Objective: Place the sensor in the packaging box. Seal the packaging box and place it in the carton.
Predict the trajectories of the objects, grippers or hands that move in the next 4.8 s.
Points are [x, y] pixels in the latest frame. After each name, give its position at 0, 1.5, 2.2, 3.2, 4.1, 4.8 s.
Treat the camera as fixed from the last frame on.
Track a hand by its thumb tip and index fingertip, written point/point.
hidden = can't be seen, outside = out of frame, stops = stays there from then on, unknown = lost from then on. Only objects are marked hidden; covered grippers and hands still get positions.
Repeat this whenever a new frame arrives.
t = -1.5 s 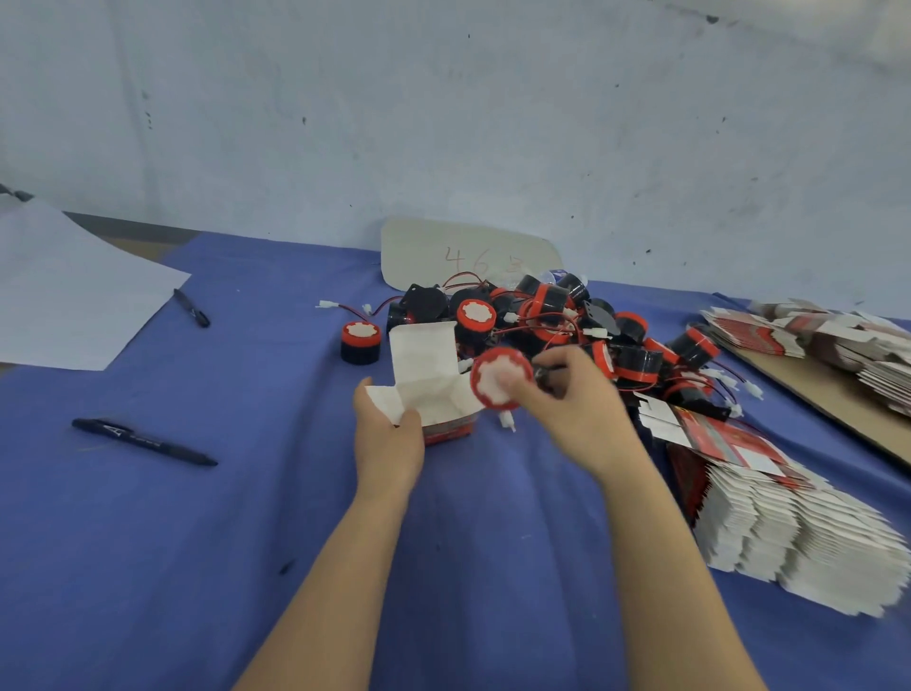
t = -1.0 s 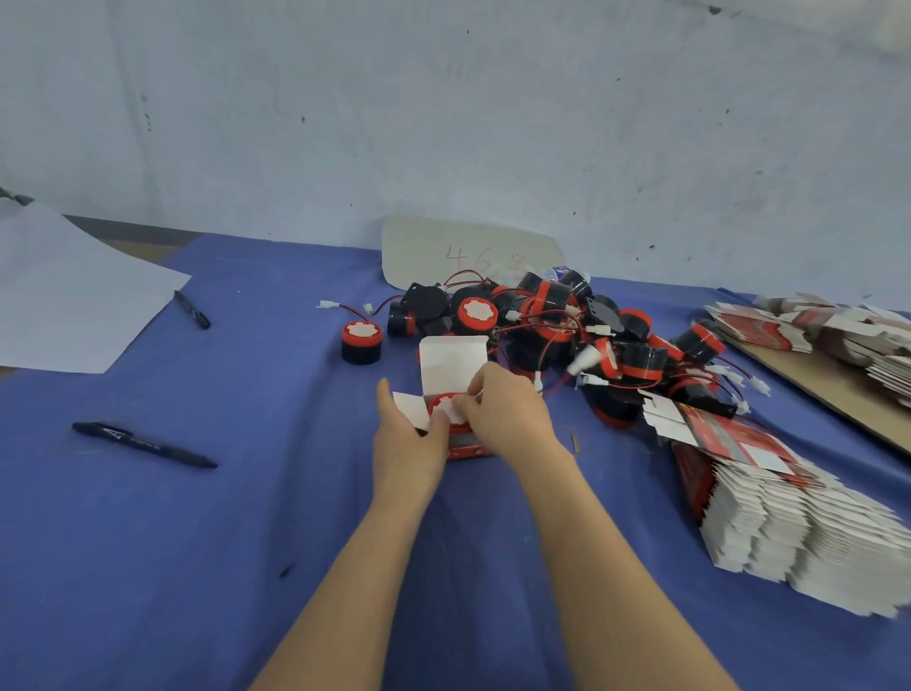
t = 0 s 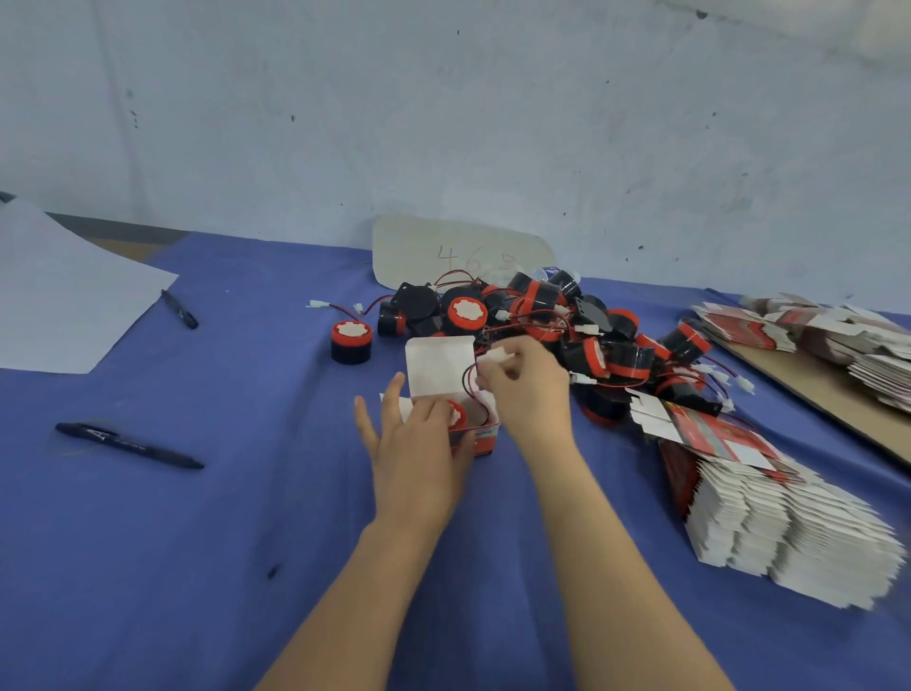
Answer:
left hand: [466, 422]/[454, 418] [473, 425]/[477, 403] [412, 381]/[403, 361] [423, 401]/[452, 392] [450, 417]/[446, 387] [437, 398]/[455, 392]
right hand: [486, 356]/[487, 353] [488, 417]/[480, 437] [479, 408]/[472, 407] [468, 429]/[459, 394] [472, 413]/[476, 387] [477, 407]/[476, 386]

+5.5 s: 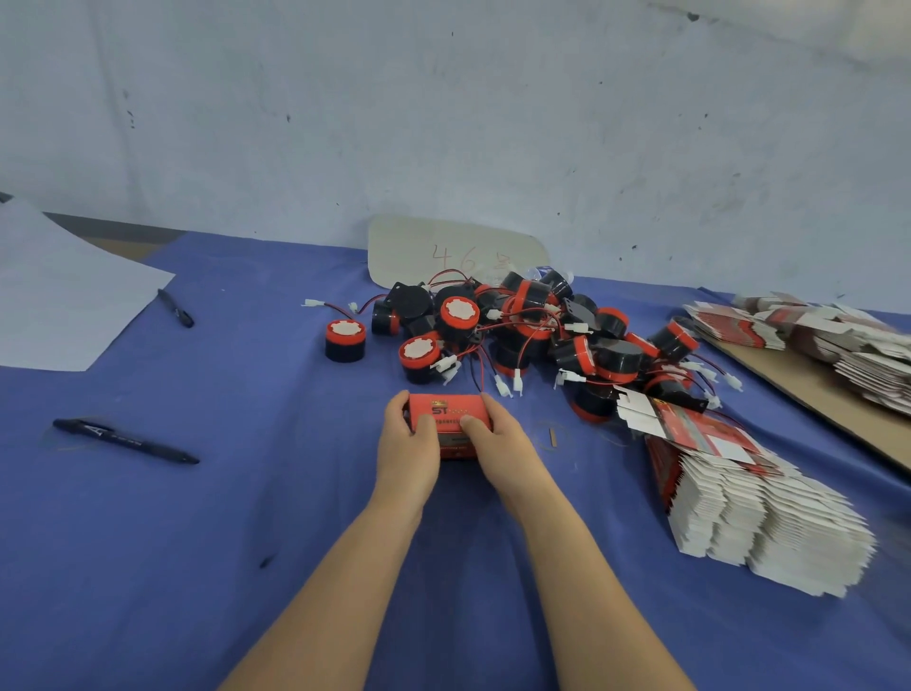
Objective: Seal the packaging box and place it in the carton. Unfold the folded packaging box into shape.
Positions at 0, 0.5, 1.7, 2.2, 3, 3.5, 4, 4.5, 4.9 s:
red and white packaging box: [448, 423] outside hidden hidden hidden hidden hidden hidden hidden
red and white packaging box: [692, 430] [692, 430] [721, 434] [690, 339] [431, 383] [459, 390] [450, 379] [439, 386] [425, 396]
left hand: [418, 410]/[407, 383] outside [648, 414]/[590, 406] [600, 319]/[604, 342] [438, 346]/[416, 328] [439, 341]/[433, 321] [419, 367]/[404, 325] [390, 354]/[409, 325] [401, 382]/[392, 341]
right hand: [463, 414]/[474, 390] outside [800, 461]/[785, 458] [778, 373]/[812, 359] [461, 353]/[441, 345] [488, 353]/[479, 331] [471, 365]/[479, 339] [467, 361]/[472, 376] [453, 380]/[452, 368]

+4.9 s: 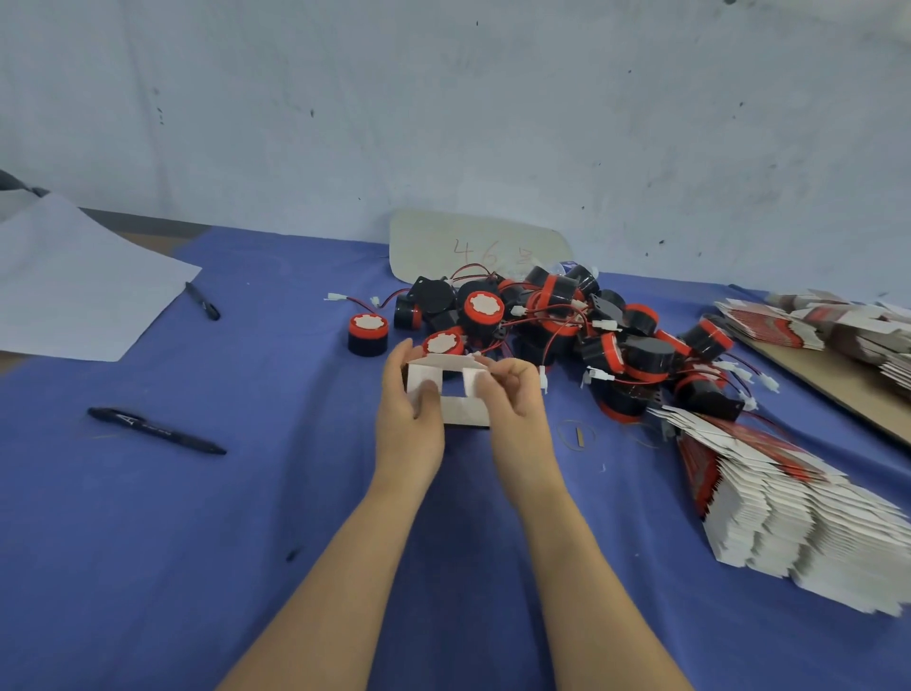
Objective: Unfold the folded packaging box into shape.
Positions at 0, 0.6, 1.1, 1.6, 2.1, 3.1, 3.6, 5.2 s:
red and white packaging box: [451, 392] [450, 402] [456, 400] [457, 406] [461, 382] [446, 414] [454, 445] [438, 408]
left hand: [426, 377]/[417, 335] [417, 380]/[446, 340] [425, 361]/[464, 343] [429, 367]/[460, 355] [455, 370]/[443, 358] [420, 404]/[426, 379] [419, 398]/[439, 389] [388, 335]/[440, 353]
right hand: [479, 376]/[478, 363] [451, 382]/[435, 373] [453, 393]/[454, 360] [459, 397]/[457, 368] [476, 392]/[478, 344] [464, 389]/[450, 417] [466, 377]/[463, 412] [482, 415]/[465, 400]

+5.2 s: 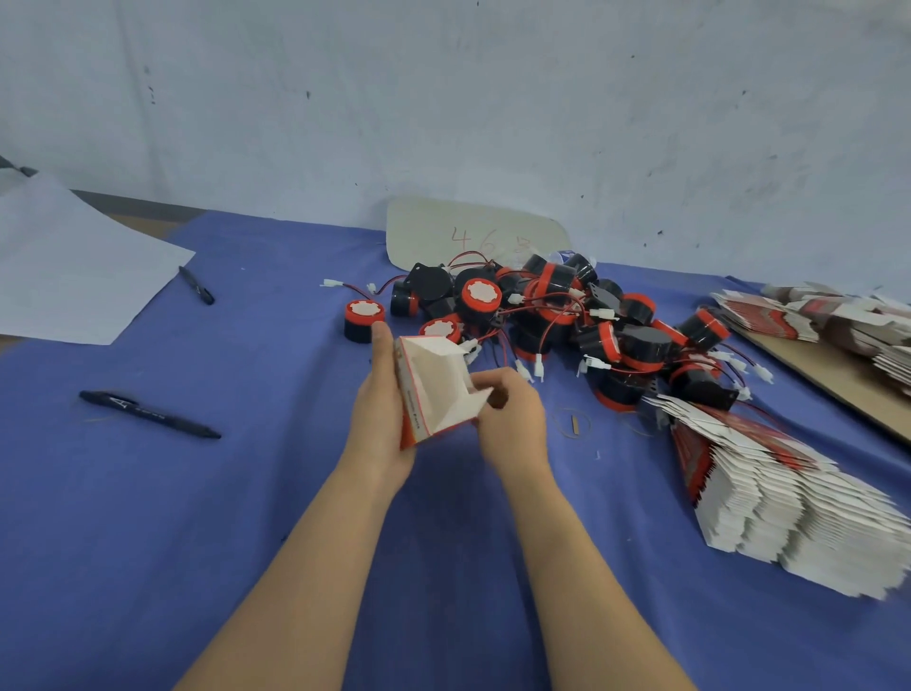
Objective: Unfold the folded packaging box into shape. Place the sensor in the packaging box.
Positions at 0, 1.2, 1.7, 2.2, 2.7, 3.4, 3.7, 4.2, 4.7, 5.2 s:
red and white packaging box: [434, 395] [444, 404] [432, 401] [355, 358] [376, 344] [482, 388] [475, 395] [449, 382] [457, 397] [463, 405]
round red and black sensor: [480, 299] [480, 299] [480, 299] [480, 299] [480, 299] [525, 317] [537, 363] [480, 463] [513, 408] [518, 405]
left hand: [385, 320]/[437, 339] [390, 333]/[426, 366] [390, 329]/[453, 354] [286, 339]/[336, 328] [349, 329]/[356, 344] [521, 413]/[419, 347] [439, 394]/[422, 363] [471, 378]/[409, 336] [417, 387]/[399, 339] [436, 393]/[431, 376]
right hand: [479, 402]/[462, 386] [495, 346]/[471, 373] [461, 377]/[463, 421] [502, 366]/[499, 351] [433, 360]/[441, 330] [505, 325]/[534, 278] [512, 360]/[529, 330] [442, 434]/[433, 433] [502, 361]/[475, 363] [510, 355]/[493, 377]

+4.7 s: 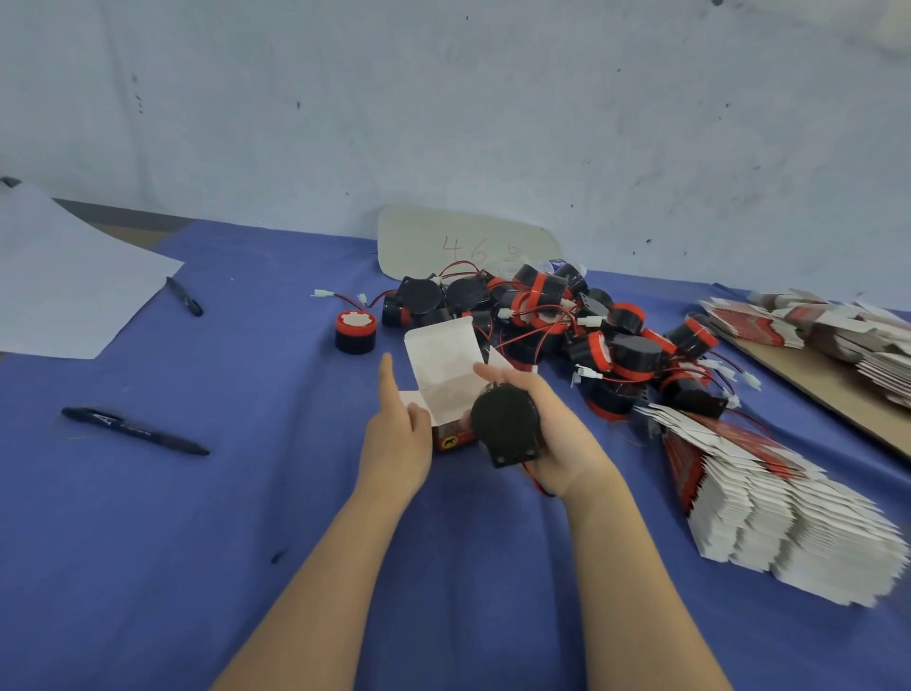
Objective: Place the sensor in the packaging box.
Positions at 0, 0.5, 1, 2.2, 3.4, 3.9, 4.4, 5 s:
red and white packaging box: [450, 409] [455, 417] [463, 428] [464, 432] [462, 433] stops
round red and black sensor: [505, 422] [511, 418] [549, 339] [451, 424] stops
left hand: [410, 400]/[390, 351] [428, 406]/[423, 388] [408, 397]/[426, 373] [443, 410]/[431, 387] [445, 407]/[441, 392] [444, 406]/[439, 389] [449, 405]/[443, 397] [447, 401]/[439, 388]
right hand: [494, 374]/[467, 375] [503, 367]/[485, 389] [525, 323]/[570, 302] [481, 368]/[483, 349] [499, 393]/[486, 402] [502, 382]/[492, 361] [477, 376]/[506, 305] [465, 384]/[466, 393]

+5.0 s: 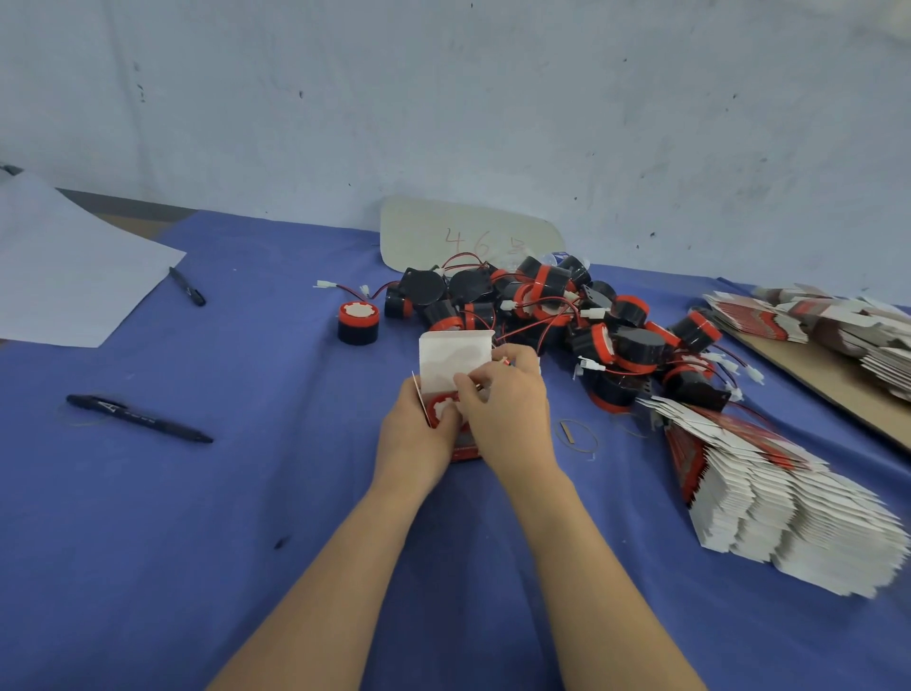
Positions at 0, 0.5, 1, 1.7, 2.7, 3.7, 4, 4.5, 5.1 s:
red and white packaging box: [458, 425] [460, 424] [462, 425] [463, 424] [465, 420] [466, 419] [474, 419] stops
round red and black sensor: [447, 410] [453, 412] [455, 413] [455, 413] [462, 407] [475, 412] [479, 414] [482, 416] [485, 419]
left hand: [449, 391]/[442, 378] [445, 392]/[438, 373] [446, 397]/[440, 381] [448, 395]/[440, 377] [435, 401]/[410, 343] [458, 405]/[469, 386] [458, 406]/[486, 393] [464, 412]/[494, 399] [469, 408]/[501, 393]
right hand: [468, 374]/[468, 383] [481, 372]/[491, 339] [489, 386]/[481, 377] [484, 388]/[483, 389] [488, 406]/[482, 400] [493, 385]/[475, 388] [535, 391]/[512, 380] [495, 401]/[494, 405] [508, 399]/[511, 389]

